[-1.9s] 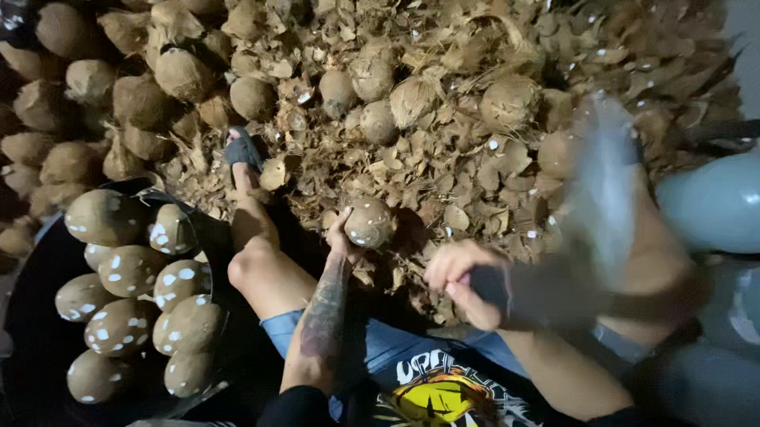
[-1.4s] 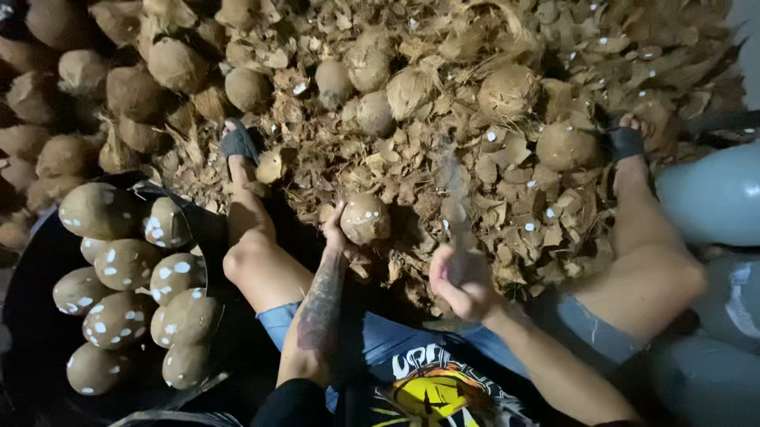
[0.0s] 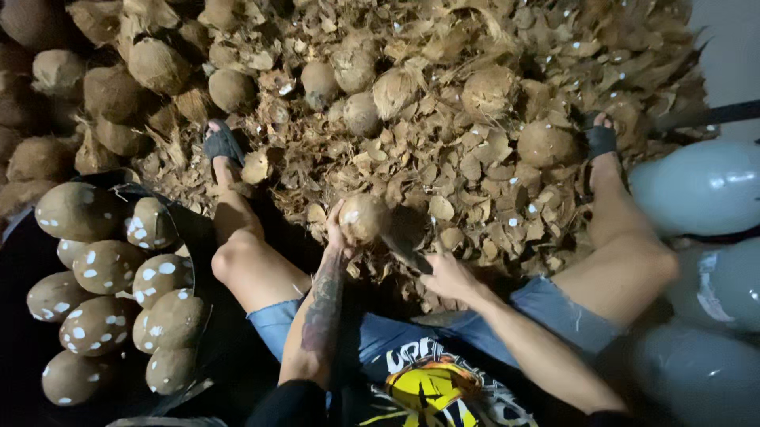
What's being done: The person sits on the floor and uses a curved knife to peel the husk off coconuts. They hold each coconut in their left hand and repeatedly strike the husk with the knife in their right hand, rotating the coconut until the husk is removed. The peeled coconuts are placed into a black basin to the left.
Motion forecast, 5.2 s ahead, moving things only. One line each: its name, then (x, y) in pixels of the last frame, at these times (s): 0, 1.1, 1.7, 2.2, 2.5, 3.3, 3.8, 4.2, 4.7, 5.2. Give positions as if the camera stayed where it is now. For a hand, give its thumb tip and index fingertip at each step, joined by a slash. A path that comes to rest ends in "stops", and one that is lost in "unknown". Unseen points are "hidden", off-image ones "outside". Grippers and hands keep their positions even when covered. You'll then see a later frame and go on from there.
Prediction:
curved knife: (406, 253) (442, 267) (403, 252) (480, 320) (430, 241) (442, 204) (418, 240) (439, 262) (391, 242) (388, 249)
left hand: (345, 197)/(367, 202) (348, 200)/(371, 203) (341, 205)/(355, 198) (345, 198)/(364, 199) (334, 200)/(359, 198) (330, 193)/(343, 197) (334, 200)/(356, 199) (323, 203)/(347, 199) (343, 202)/(356, 200) (335, 197)/(353, 193)
right hand: (415, 282)/(420, 280) (460, 306)/(431, 336) (410, 286)/(418, 295) (420, 288)/(427, 294) (433, 283)/(443, 296) (449, 255)/(447, 260) (418, 287)/(426, 296) (425, 295)/(435, 315) (404, 286)/(415, 296) (409, 297)/(418, 279)

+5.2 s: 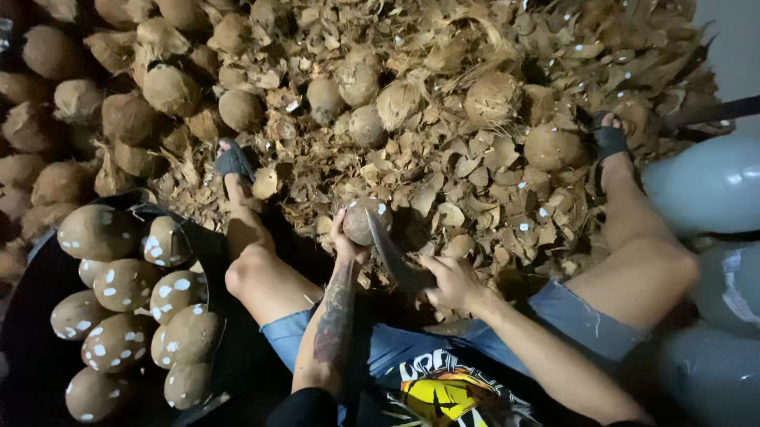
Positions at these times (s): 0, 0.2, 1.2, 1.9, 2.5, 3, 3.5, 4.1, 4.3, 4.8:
curved knife: (398, 259) (427, 244) (406, 290) (434, 247) (407, 257) (461, 194) (458, 210) hidden hidden hidden
peeled white-spotted coconut: (367, 222) (376, 223) (374, 224) (379, 231) (375, 237) (378, 232) (370, 217) (132, 248) (97, 265) (82, 275)
left hand: (344, 208)/(362, 203) (334, 207)/(363, 201) (348, 208)/(369, 210) (354, 211)/(376, 212) (365, 209)/(379, 211) (363, 205)/(377, 209) (336, 198)/(346, 199) (53, 357)/(61, 344) (47, 383)/(52, 376) (56, 367)/(66, 364)
right hand: (420, 306)/(430, 288) (431, 277)/(446, 289) (432, 294)/(437, 291) (443, 292)/(447, 292) (429, 287)/(438, 286) (457, 231)/(468, 222) (368, 241)/(366, 194) (116, 313)/(52, 252) (80, 318)/outside (82, 294)/(21, 283)

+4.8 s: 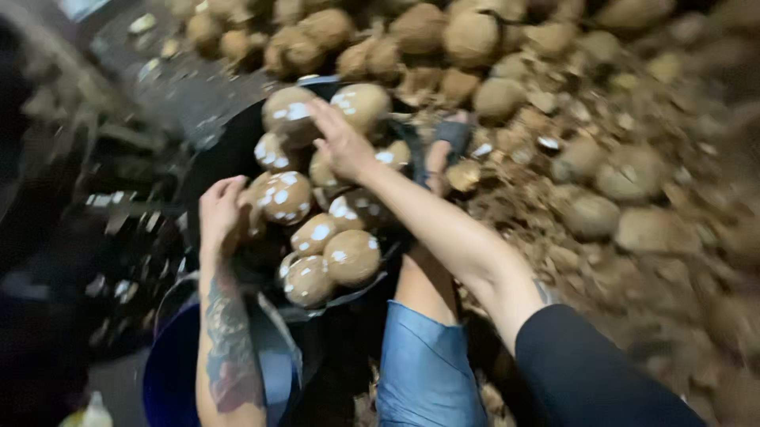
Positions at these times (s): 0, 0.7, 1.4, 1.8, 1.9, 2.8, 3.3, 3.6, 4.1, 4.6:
curved knife: hidden (630, 366) (594, 370) (626, 382) (639, 377) (557, 378) (599, 425) (535, 360) (542, 352) outside
peeled white-spotted coconut: (293, 114) (273, 112) stops
brown fibrous coconut: (590, 216) (590, 216) (602, 217) (580, 230) (591, 225) (521, 299) (525, 301) stops
left hand: (247, 174)/(249, 175) (551, 208)/(548, 201) (607, 241)/(587, 197) (597, 241)/(566, 211) (591, 235)/(581, 214) (520, 270)/(530, 280) (525, 281)/(533, 284) (531, 279)/(533, 287) (529, 277)/(533, 285) (524, 272)/(534, 285)
right hand: (312, 145)/(297, 104) (597, 386)/(599, 401) (571, 403)/(589, 400) (600, 407)/(603, 393) (604, 402)/(611, 389) outside outside (515, 411)/(516, 419) (527, 414)/(526, 411) outside

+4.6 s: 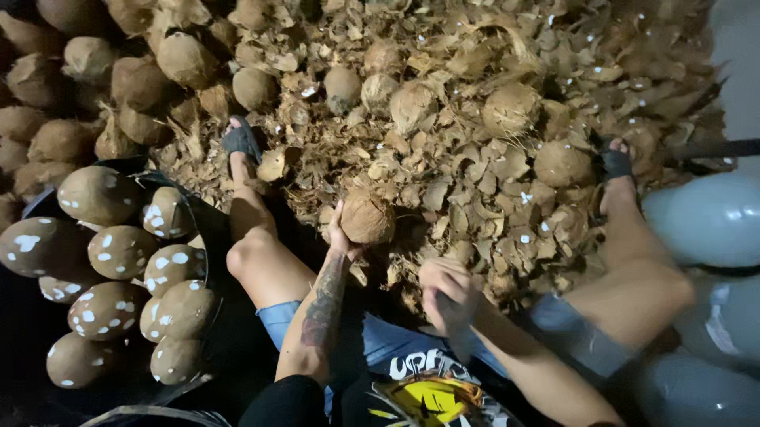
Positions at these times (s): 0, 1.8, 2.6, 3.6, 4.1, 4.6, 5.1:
curved knife: (455, 323) (547, 354) (444, 259) (596, 319) (425, 248) (411, 252) (408, 262)
left hand: (343, 199)/(367, 200) (346, 202)/(371, 203) (345, 190)/(365, 207) (338, 199)/(362, 198) (358, 208)/(372, 201) (352, 205)/(355, 203) (366, 206)/(372, 190)
right hand: (420, 296)/(424, 293) (437, 304)/(439, 301) (433, 290)/(437, 297) (441, 291)/(449, 298) (425, 311)/(437, 322) (420, 298)/(425, 301) (416, 320)/(427, 333)

